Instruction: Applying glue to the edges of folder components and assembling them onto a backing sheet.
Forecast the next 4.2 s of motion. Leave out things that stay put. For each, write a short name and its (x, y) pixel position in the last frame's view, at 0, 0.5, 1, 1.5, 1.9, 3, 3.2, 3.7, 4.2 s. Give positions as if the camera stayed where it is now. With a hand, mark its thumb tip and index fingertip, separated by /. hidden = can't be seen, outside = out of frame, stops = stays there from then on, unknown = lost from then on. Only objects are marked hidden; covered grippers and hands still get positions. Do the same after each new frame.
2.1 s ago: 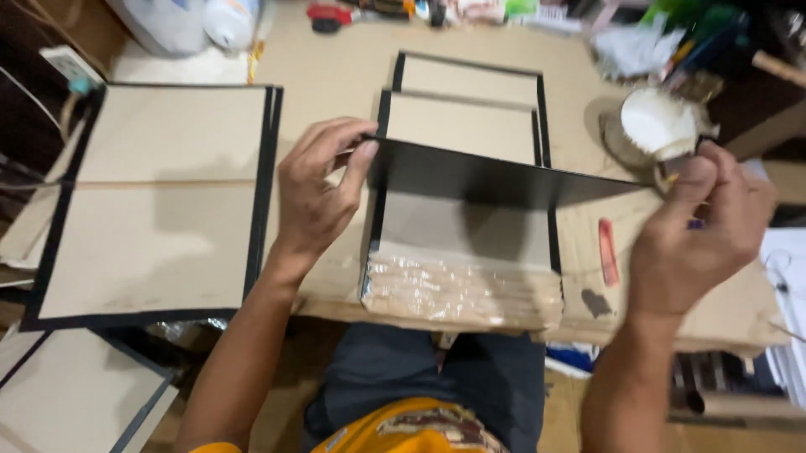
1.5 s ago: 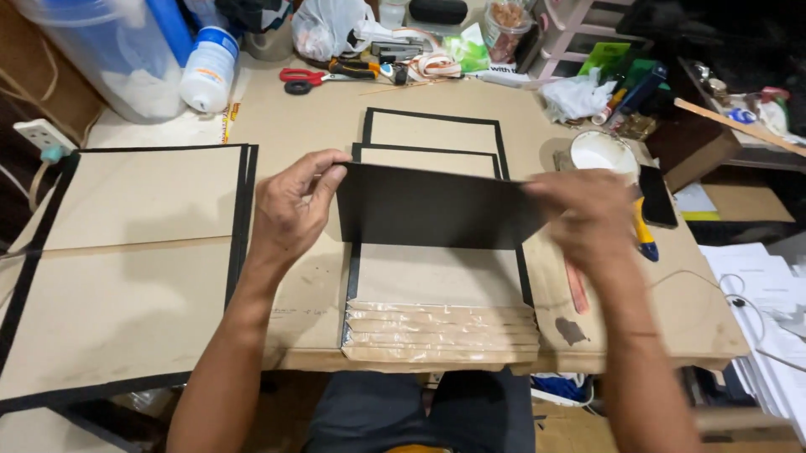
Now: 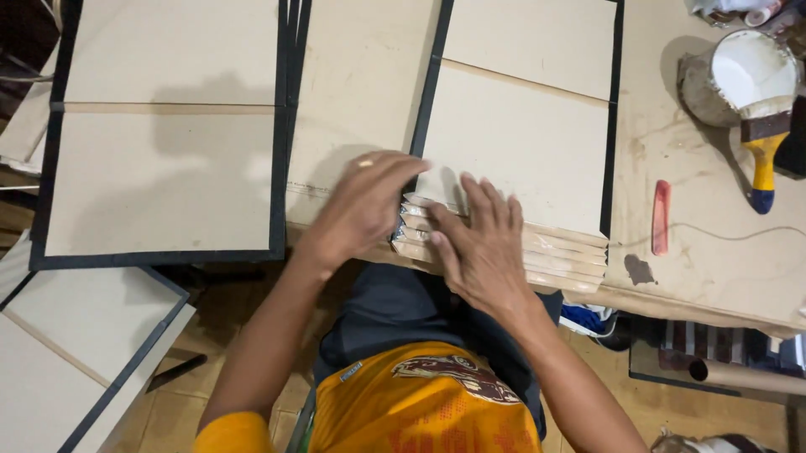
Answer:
left hand: (378, 185)/(427, 167) (414, 187)/(442, 179) (400, 193)/(437, 177) (404, 184)/(435, 175) (404, 196)/(437, 175) (408, 201)/(442, 180) (410, 191)/(446, 176) (405, 185)/(410, 160) (423, 190)/(419, 164)
right hand: (435, 236)/(431, 211) (495, 240)/(486, 220) (562, 256)/(557, 236) (606, 310)/(586, 277) (578, 317)/(584, 287) (525, 311)/(547, 283) (528, 302)/(549, 261) (617, 224)/(639, 196) (617, 221)/(638, 194)

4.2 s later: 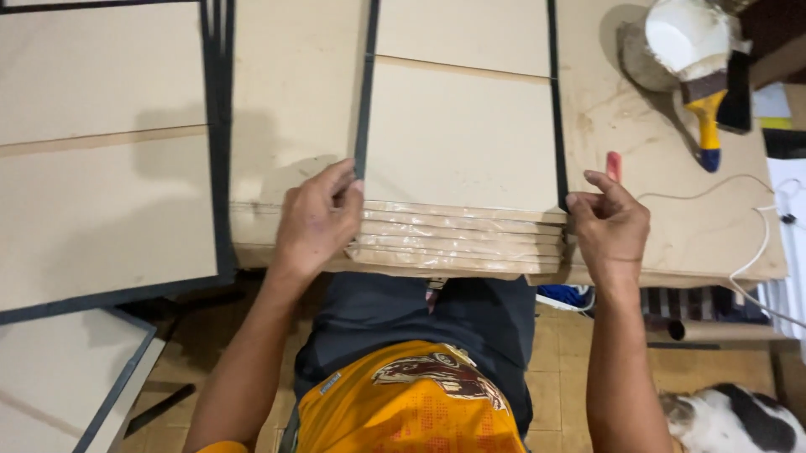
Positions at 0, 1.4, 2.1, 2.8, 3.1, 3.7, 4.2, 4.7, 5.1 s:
black-edged cardboard folder cover: (462, 69) (480, 53) (479, 54) (480, 53) (480, 51) (498, 7) (472, 281) outside (463, 27)
red flat folding tool: (613, 170) (613, 170) (613, 170) (613, 170) (613, 170) (613, 170) (613, 170) (622, 173) (629, 176)
left hand: (366, 195)/(361, 169) (382, 182)/(396, 167) (384, 181)/(391, 181) (388, 229)/(395, 188) (397, 192)/(407, 175) (389, 116)/(364, 108) (362, 209)/(360, 208) (374, 95)/(358, 76) (469, 194)/(479, 135)
right hand: (569, 200)/(586, 172) (568, 154)/(591, 132) (567, 157)/(583, 131) (567, 156)/(588, 135) (569, 157)/(600, 123) (543, 153)/(608, 160) (582, 211)/(579, 188) (559, 118)/(583, 96) (619, 214)/(632, 203)

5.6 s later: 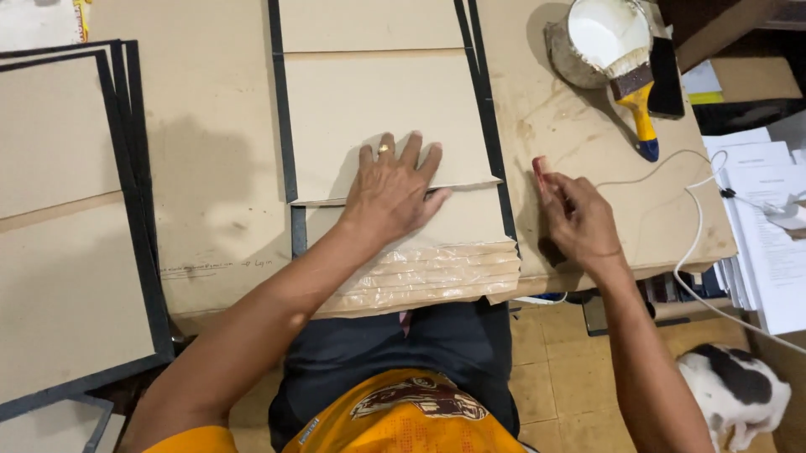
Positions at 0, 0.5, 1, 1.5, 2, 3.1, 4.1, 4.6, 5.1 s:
red flat folding tool: (543, 179) (470, 159) (447, 194) (467, 152) (393, 185) (371, 168) (308, 214) (295, 211) (520, 181)
left hand: (442, 196)/(434, 152) (443, 184)/(444, 154) (419, 188)/(423, 152) (413, 196)/(407, 155) (380, 177)/(388, 143) (329, 205)/(335, 164) (290, 206)/(313, 166) (294, 203)/(306, 154) (300, 206)/(306, 157)
right hand: (545, 200)/(546, 177) (478, 175)/(483, 168) (451, 211)/(456, 211) (476, 164)/(482, 160) (412, 196)/(425, 206) (409, 183)/(399, 160) (351, 230)/(338, 199) (333, 234)/(312, 198) (528, 193)/(524, 182)

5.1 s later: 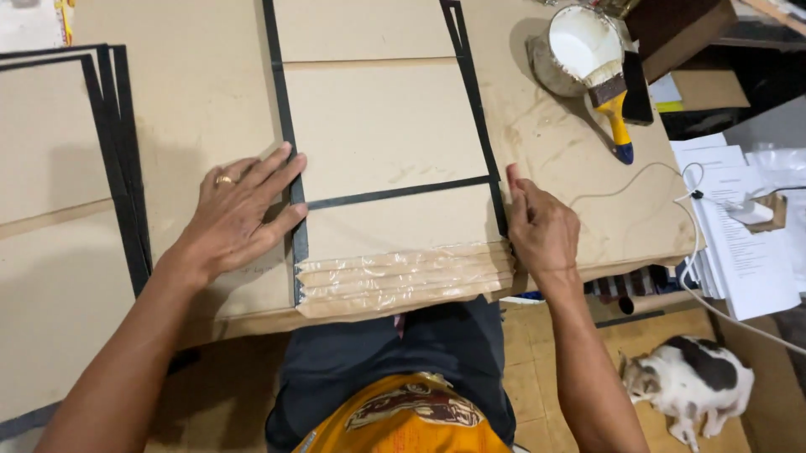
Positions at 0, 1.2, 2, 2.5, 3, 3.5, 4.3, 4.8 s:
black-edged cardboard folder cover: (370, 63) (364, 63) (359, 71) (66, 229) (13, 244) stops
black-edged cardboard folder cover: (401, 224) (401, 224) (401, 224) (401, 224) (401, 224) (393, 136) (400, 140) (402, 118)
red flat folding tool: (514, 180) (444, 170) (505, 189) (547, 201) (547, 201) (547, 201) (554, 205) (562, 208)
left hand: (302, 209)/(304, 161) (292, 204)/(300, 166) (274, 163)/(259, 142) outside outside (301, 231)/(295, 212) (299, 212)/(279, 190) (282, 198)/(269, 181)
right hand: (519, 192)/(514, 183) (464, 202)/(448, 169) (492, 171)/(499, 152) (253, 322)/(246, 299) (404, 265)/(397, 260) (510, 220)/(514, 207) (558, 220)/(545, 241) (508, 240)/(498, 235)

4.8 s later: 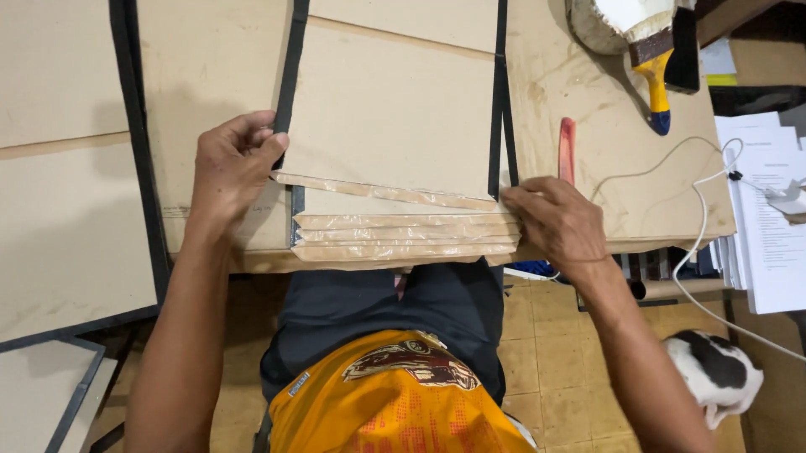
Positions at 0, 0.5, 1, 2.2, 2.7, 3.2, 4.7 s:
black-edged cardboard folder cover: (401, 38) (409, 40) (423, 40) (427, 43) outside (443, 255) outside
red flat folding tool: (567, 151) (567, 151) (567, 151) (567, 151) (567, 151) hidden (468, 134)
left hand: (283, 137)/(271, 119) (285, 141)/(278, 121) (331, 151)/(336, 147) (322, 133)/(313, 99) (313, 117)/(291, 113) (269, 152)/(276, 150) (439, 157)/(440, 124)
right hand: (516, 203)/(506, 197) (514, 211)/(510, 210) (518, 145)/(538, 115) (537, 117)/(536, 121) (507, 128)/(527, 138) (572, 163)/(574, 131) (484, 174)/(480, 161)

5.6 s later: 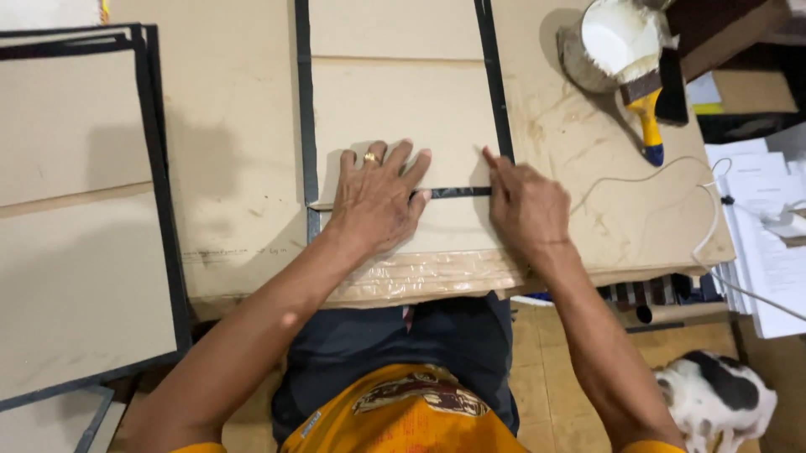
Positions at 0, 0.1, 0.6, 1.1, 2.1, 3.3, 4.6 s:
black-edged cardboard folder cover: (398, 60) (395, 65) (397, 65) (392, 65) (386, 72) (388, 68) (396, 62)
red flat folding tool: (490, 159) (445, 208) (461, 162) (402, 205) (432, 170) (340, 190) (489, 174)
left hand: (424, 194)/(425, 160) (423, 194)/(425, 161) (396, 194)/(404, 162) (369, 201)/(373, 163) (329, 202)/(345, 169) (305, 206)/(322, 160) (308, 200)/(323, 159)
right hand: (485, 194)/(484, 182) (477, 228)/(471, 218) (462, 186)/(457, 171) (427, 224)/(425, 213) (431, 191)/(430, 182) (351, 217)/(346, 191) (487, 197)/(483, 174)

